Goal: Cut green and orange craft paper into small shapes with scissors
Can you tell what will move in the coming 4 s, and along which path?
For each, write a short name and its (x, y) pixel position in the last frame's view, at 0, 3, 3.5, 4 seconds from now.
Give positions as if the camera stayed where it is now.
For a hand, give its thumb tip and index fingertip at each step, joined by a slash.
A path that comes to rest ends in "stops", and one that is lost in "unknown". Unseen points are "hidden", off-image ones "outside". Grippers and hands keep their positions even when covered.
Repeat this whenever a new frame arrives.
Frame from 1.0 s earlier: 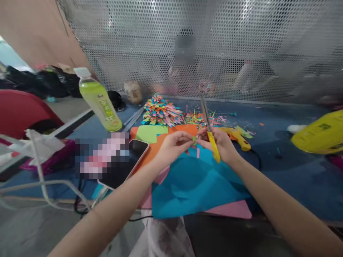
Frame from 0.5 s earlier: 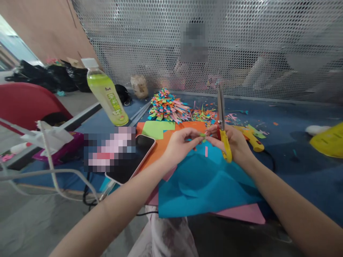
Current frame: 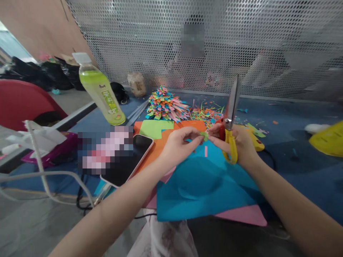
scissors with yellow and red handles: (229, 125) (214, 145) stops
small green paper piece: (204, 136) (190, 119) (195, 125) (190, 119)
left hand: (205, 138)/(202, 141) (191, 124)/(190, 125) (197, 129)/(195, 132) (190, 124)/(188, 129)
right hand: (204, 138)/(211, 133) (201, 158)/(200, 153) (205, 159)/(201, 153) (202, 160)/(199, 155)

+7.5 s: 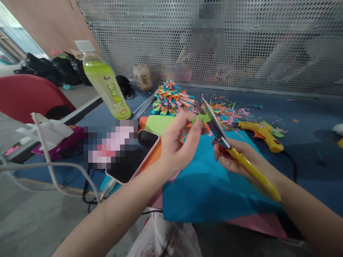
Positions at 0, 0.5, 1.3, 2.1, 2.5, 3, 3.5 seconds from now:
scissors with yellow and red handles: hidden (226, 143) (225, 144) (225, 143) (225, 143) (226, 141) (228, 135)
small green paper piece: (201, 119) (203, 120) (198, 117) (199, 117) (200, 118) (200, 116) (196, 110)
left hand: (202, 122)/(205, 129) (205, 125)/(208, 132) (199, 118)/(202, 125) (202, 121)/(203, 127) (204, 121)/(203, 128) (202, 119)/(205, 124) (199, 114)/(198, 97)

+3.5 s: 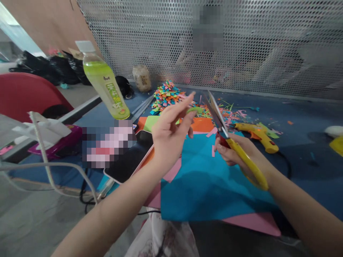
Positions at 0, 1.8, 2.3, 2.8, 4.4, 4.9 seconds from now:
scissors with yellow and red handles: (225, 135) hidden hidden (226, 143) (221, 144) (224, 141)
small green paper piece: (195, 111) (202, 115) (204, 116) (202, 116) (199, 115) (203, 116)
left hand: (198, 115)/(197, 98) (206, 118)/(192, 111) (207, 123)/(193, 112) (207, 122)/(192, 113) (200, 115)/(188, 109) (204, 119)/(192, 111)

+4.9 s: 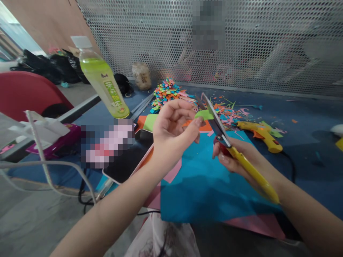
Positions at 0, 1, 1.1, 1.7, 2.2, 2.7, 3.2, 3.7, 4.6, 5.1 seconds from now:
small green paper piece: (204, 115) (198, 114) (197, 114) (200, 108) (200, 111) (199, 110) (199, 107) (201, 107) (201, 109) (198, 109)
left hand: (206, 118)/(193, 109) (198, 108)/(183, 110) (197, 107)/(182, 109) (203, 113)/(188, 108) (207, 115)/(189, 109) (206, 115)/(188, 108) (200, 110)/(180, 108) (199, 109)/(182, 108) (205, 114)/(186, 108) (199, 109)/(177, 105)
right hand: (210, 159)/(216, 157) (209, 161)/(220, 161) (208, 162)/(221, 162) (210, 156)/(223, 158) stops

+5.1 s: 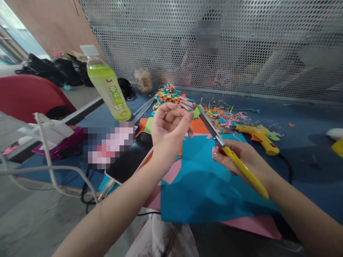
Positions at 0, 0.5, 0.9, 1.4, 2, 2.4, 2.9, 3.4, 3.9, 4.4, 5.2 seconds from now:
left hand: (197, 113)/(178, 109) (201, 115)/(183, 109) (204, 118)/(187, 110) (199, 116)/(182, 109) (206, 121)/(187, 111) (205, 120)/(187, 109) (198, 115)/(178, 109) (192, 112)/(173, 107) (205, 119)/(186, 112) (196, 115)/(178, 109) (202, 118)/(184, 112)

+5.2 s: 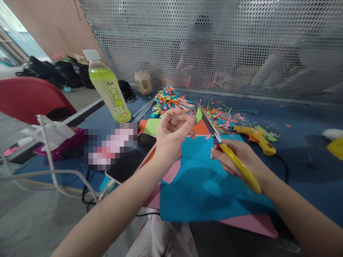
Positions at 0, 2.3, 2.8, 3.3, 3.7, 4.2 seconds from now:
scissors with yellow and red handles: (218, 139) (233, 134) (237, 135) (241, 135) (248, 121) (246, 118)
small green paper piece: (199, 115) (213, 139) (212, 139) (213, 138) (215, 140) (217, 142)
left hand: (199, 119)/(182, 114) (218, 143)/(210, 129) (217, 140)/(208, 127) (217, 139)/(208, 127) (217, 145)/(214, 127) (219, 147)/(215, 128)
right hand: (205, 152)/(219, 157) (219, 134)/(220, 135) unknown

